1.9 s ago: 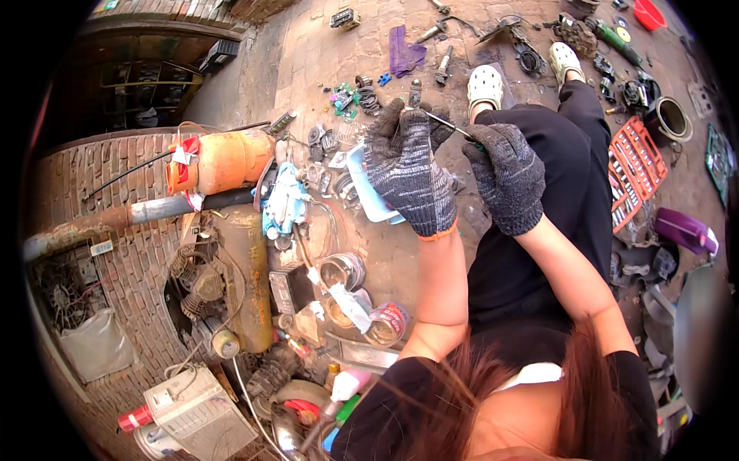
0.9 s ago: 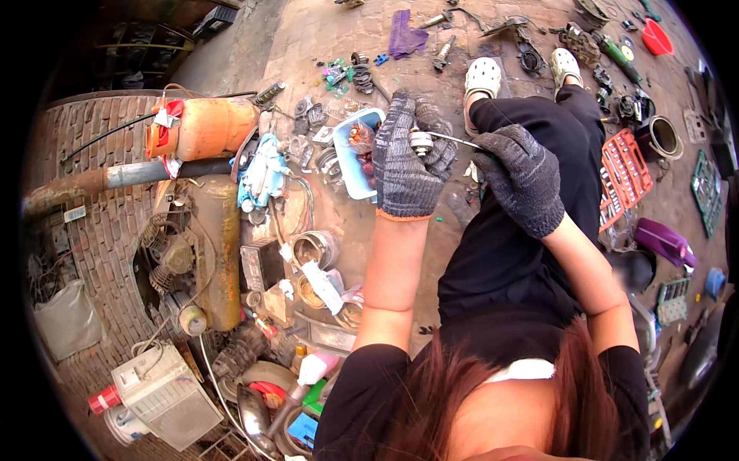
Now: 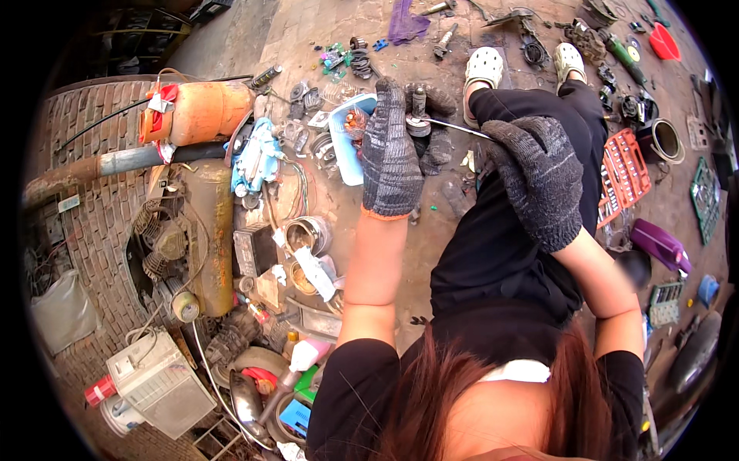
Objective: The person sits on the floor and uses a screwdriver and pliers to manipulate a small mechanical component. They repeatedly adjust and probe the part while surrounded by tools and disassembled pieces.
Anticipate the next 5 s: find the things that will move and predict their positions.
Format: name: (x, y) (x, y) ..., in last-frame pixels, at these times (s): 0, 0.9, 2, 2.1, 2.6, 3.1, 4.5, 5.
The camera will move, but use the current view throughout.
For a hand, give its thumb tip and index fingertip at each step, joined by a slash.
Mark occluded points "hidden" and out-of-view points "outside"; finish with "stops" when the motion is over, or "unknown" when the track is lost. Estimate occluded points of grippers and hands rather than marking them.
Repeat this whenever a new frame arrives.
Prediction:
small metal rotor with shaft and copper winding: (418, 119) (423, 127) (425, 128) (423, 125) (429, 117) (432, 113) (432, 136) (425, 149)
green-handled screwdriver: (485, 137) (491, 147) (487, 150) (484, 150) (482, 145) (480, 143) (498, 155) (492, 164)
left hand: (379, 84)/(418, 93) (402, 94)/(431, 108) (431, 136)/(454, 121) (430, 131)/(455, 115) (426, 122)/(447, 122) (426, 117)/(448, 115) (438, 151)/(457, 128) (438, 160)/(454, 142)
right hand: (496, 150)/(496, 130) (513, 162)/(503, 148) (514, 159)/(495, 156) (508, 167)/(492, 161) (498, 155)/(492, 162) (498, 147)/(498, 163) (521, 154)/(519, 181) (512, 154)/(518, 181)

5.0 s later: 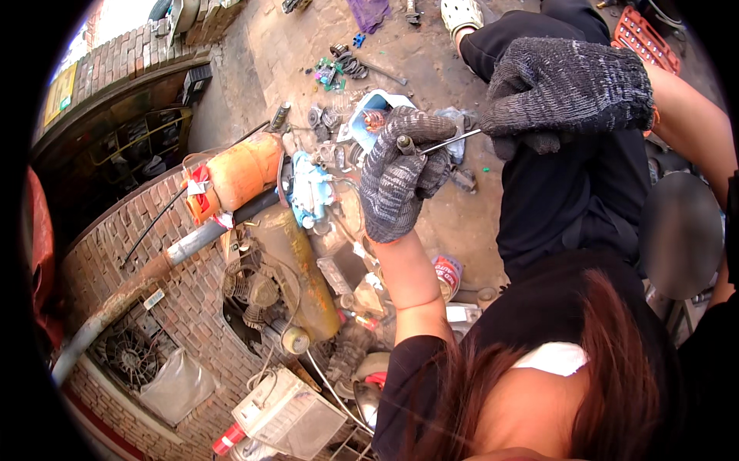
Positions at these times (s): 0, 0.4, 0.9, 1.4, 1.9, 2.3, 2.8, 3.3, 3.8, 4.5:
small metal rotor with shaft and copper winding: (408, 146) (400, 141) (413, 144) (422, 140) (395, 137) (407, 122) (393, 81) (393, 94) (397, 95) (391, 110)
green-handled screwdriver: (478, 131) (475, 129) (476, 121) (484, 134) (465, 135) (459, 123) (429, 85) (419, 86) (408, 87) (432, 101)
left hand: (420, 155)/(438, 121) (405, 154)/(419, 106) (408, 157)/(431, 110) (431, 146)/(447, 113) (398, 139)/(408, 108) (406, 127)/(407, 80) (388, 83)/(385, 67) (390, 95)/(409, 78) (335, 120)/(368, 59) (310, 138)/(373, 59)
right hand: (490, 112)/(519, 135) (494, 133)/(510, 147) (493, 108)/(514, 130) (506, 122)/(523, 142) (475, 133)/(499, 158) (478, 130)/(478, 111) (457, 89)/(446, 80) (449, 84)/(402, 81) (437, 88)/(372, 61) (480, 101)/(442, 84)

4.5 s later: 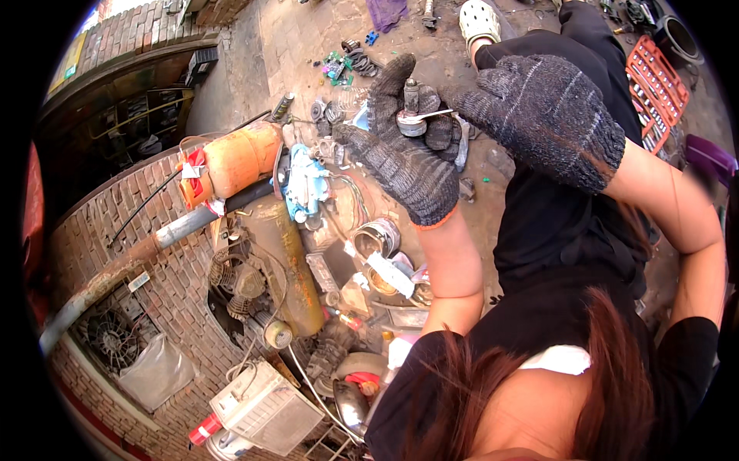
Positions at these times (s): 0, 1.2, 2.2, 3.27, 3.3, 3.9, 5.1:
small metal rotor with shaft and copper winding: (411, 114) (426, 109) (477, 144) (467, 144) (465, 145) (452, 132) (402, 123)
green-handled screwdriver: (453, 111) (514, 72) (558, 102) (546, 94) (545, 95) (529, 107) (472, 146)
left hand: (324, 133)/(400, 60) (451, 114)/(395, 77) (501, 165)/(454, 126) (490, 172)/(440, 130) (488, 171)/(439, 130) (461, 156)/(430, 116) (399, 135)/(401, 111)
right hand: (499, 116)/(464, 94) (500, 102)/(483, 60) (512, 142)/(508, 95) (513, 126)/(504, 107) (512, 127)/(503, 107) (535, 142)/(522, 111) (502, 165)/(483, 139)

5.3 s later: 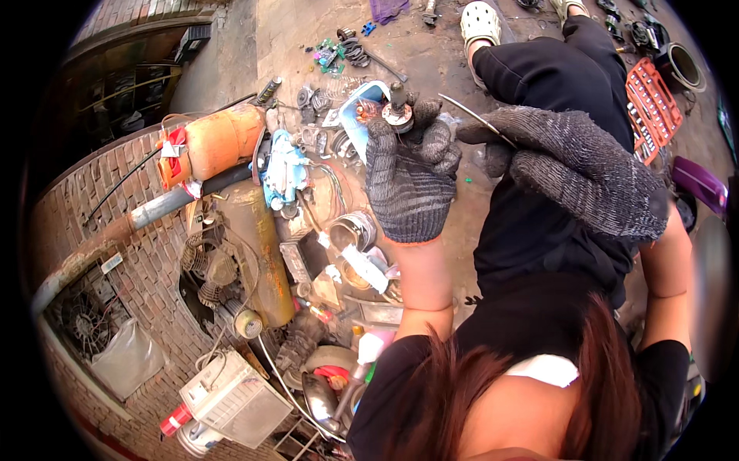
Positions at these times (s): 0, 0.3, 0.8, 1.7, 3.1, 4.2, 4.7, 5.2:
small metal rotor with shaft and copper winding: (397, 109) (394, 117) (401, 122) (420, 133) (401, 150) (428, 166) (410, 150) (385, 120)
green-handled screwdriver: (497, 131) (500, 112) (484, 131) (484, 147) (480, 147) (484, 155) (460, 146) (427, 125)
left hand: (370, 124)/(399, 94) (362, 130)/(395, 107) (368, 130)/(406, 113) (374, 135)/(420, 120) (365, 137)/(424, 136) (418, 166)/(423, 133) (388, 152)/(405, 124) (356, 126)/(379, 104)
right hand: (526, 166)/(496, 128) (531, 149)/(501, 112) (519, 164)/(494, 125) (525, 166)/(499, 133) (558, 145)/(515, 117) (564, 144)/(506, 123) (524, 175)/(484, 140) (461, 153)/(442, 124)

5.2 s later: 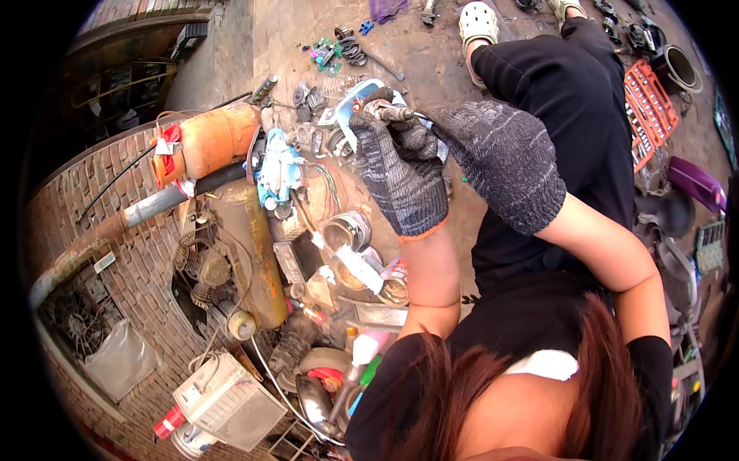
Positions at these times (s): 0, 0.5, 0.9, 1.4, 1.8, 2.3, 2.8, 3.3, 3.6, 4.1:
small metal rotor with shaft and copper winding: (387, 113) (394, 137) (403, 120) (409, 141) (407, 147) (413, 151) (410, 156) (405, 158) (400, 159) (379, 146)
green-handled screwdriver: (428, 119) (482, 113) (471, 125) (501, 116) (520, 130) (498, 159) (488, 153) (487, 160) (479, 162) (444, 161)
left hand: (357, 118)/(380, 96) (352, 142)/(386, 104) (383, 129)/(390, 101) (352, 147)/(408, 110) (369, 159)/(403, 116) (390, 162)/(399, 120) (387, 172)/(395, 118) (364, 170)/(395, 114) (353, 159)/(391, 119) (334, 148)/(357, 119)
right hand: (463, 147)/(443, 118) (510, 144)/(490, 107) (440, 164)/(440, 143) (487, 137)/(489, 133) (544, 170)/(510, 112) (549, 167)/(514, 119) (541, 164)/(510, 118) (531, 171)/(503, 129) (523, 179)/(497, 137) (476, 183)/(456, 157)

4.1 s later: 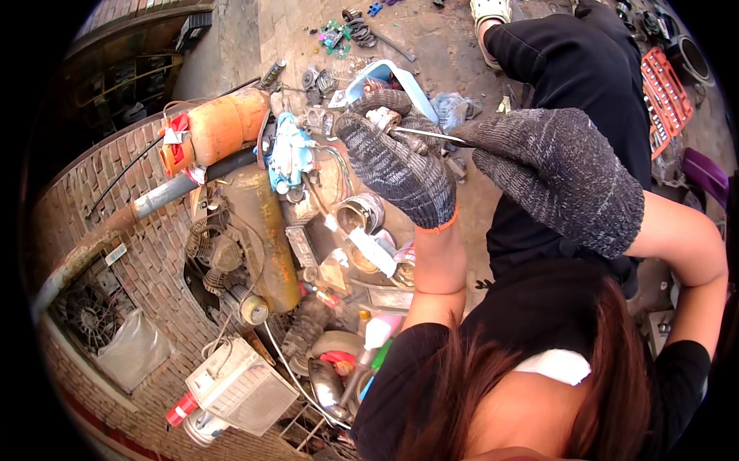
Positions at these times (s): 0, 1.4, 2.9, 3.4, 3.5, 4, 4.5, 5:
small metal rotor with shaft and copper winding: (391, 124) (400, 66) (479, 64) (489, 69) (504, 77) (489, 98) (498, 72) (426, 64)
green-handled screwdriver: (460, 139) (442, 77) (498, 51) (499, 49) (515, 56) (512, 82) (518, 49) (585, 1)
left hand: (344, 126)/(367, 96) (367, 73)/(393, 66) (439, 60)/(466, 59) (465, 74)/(464, 51) (484, 89)/(478, 54) (505, 99)/(487, 78) (510, 77)/(489, 59) (411, 67)/(424, 61)
right hand: (494, 163)/(473, 135) (458, 95)/(454, 81) (512, 63)/(484, 47) (520, 72)/(488, 51) (530, 75)/(503, 46) (515, 89)/(506, 60) (525, 73)/(512, 67) (563, 25)/(548, 9)

